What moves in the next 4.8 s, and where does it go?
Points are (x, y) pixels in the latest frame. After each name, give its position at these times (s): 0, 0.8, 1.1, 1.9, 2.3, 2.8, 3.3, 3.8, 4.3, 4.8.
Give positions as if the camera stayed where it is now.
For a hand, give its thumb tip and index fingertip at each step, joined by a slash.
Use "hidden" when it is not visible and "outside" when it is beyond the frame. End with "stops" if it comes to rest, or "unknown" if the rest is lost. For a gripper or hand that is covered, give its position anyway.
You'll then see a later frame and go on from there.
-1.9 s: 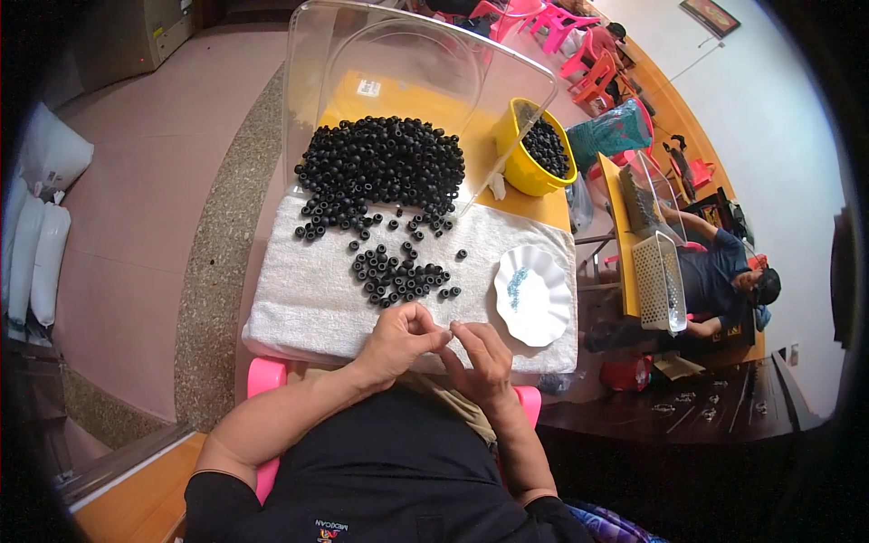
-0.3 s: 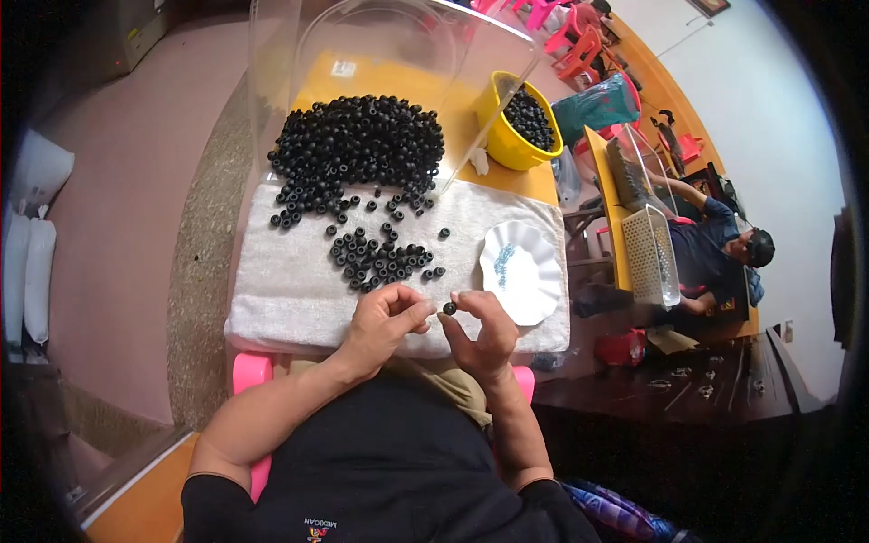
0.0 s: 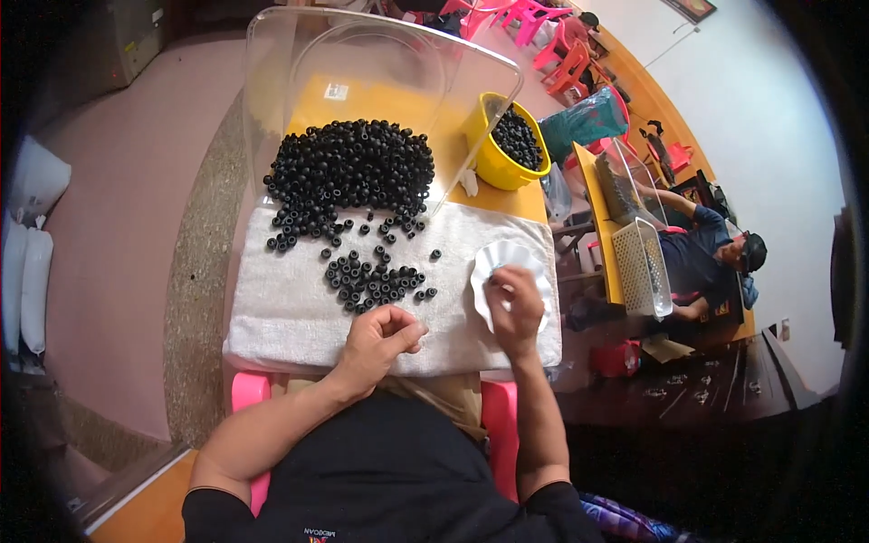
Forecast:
small black plastic part: hidden hidden hidden (432, 236) (421, 312) hidden hidden hidden hidden hidden
left hand: (419, 328)/(416, 327) (428, 337)/(424, 336) (428, 336)/(423, 337) (426, 333)/(423, 332) (411, 312)/(414, 309) (421, 335)/(419, 332) (426, 344)/(422, 338) stops
right hand: (489, 286)/(495, 271) (471, 240)/(467, 230) (428, 240)/(425, 225) (429, 239)/(432, 230) (427, 319)/(428, 303) (421, 353)/(429, 334) (426, 353)/(436, 331) (500, 309)/(503, 301) (498, 305)/(497, 301) (497, 302)/(498, 300)

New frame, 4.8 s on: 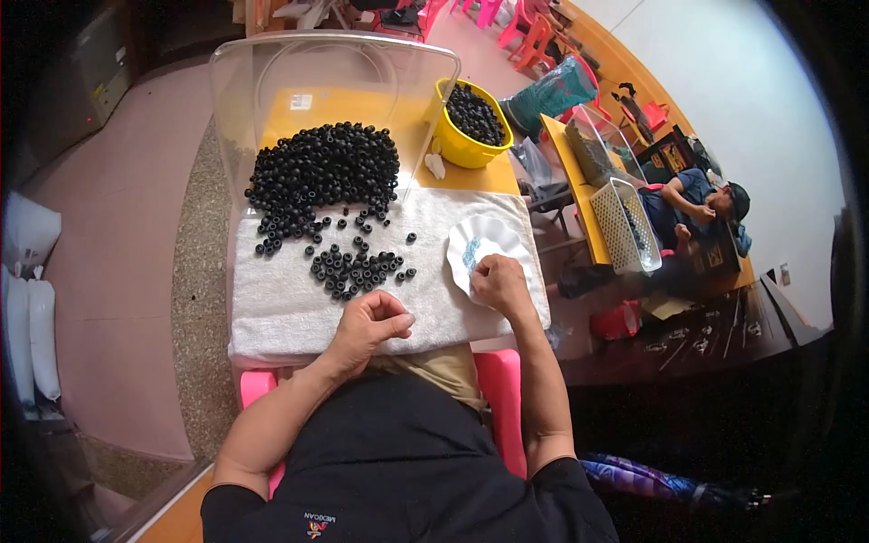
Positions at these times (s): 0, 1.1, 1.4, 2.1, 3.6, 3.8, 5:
tiny blue ring: hidden (454, 299) (424, 321) hidden hidden hidden hidden
left hand: (408, 318)/(403, 314) (412, 323)/(411, 318) (414, 325)/(416, 320) (412, 327)/(407, 322) (401, 302)/(393, 297) (396, 299)/(392, 291) (407, 313)/(404, 297)
right hand: (478, 274)/(480, 273) (457, 302)/(457, 296) (427, 327)/(428, 320) (423, 335)/(422, 326) (401, 238)/(396, 233) (396, 243)/(394, 241) (412, 298)/(407, 292)

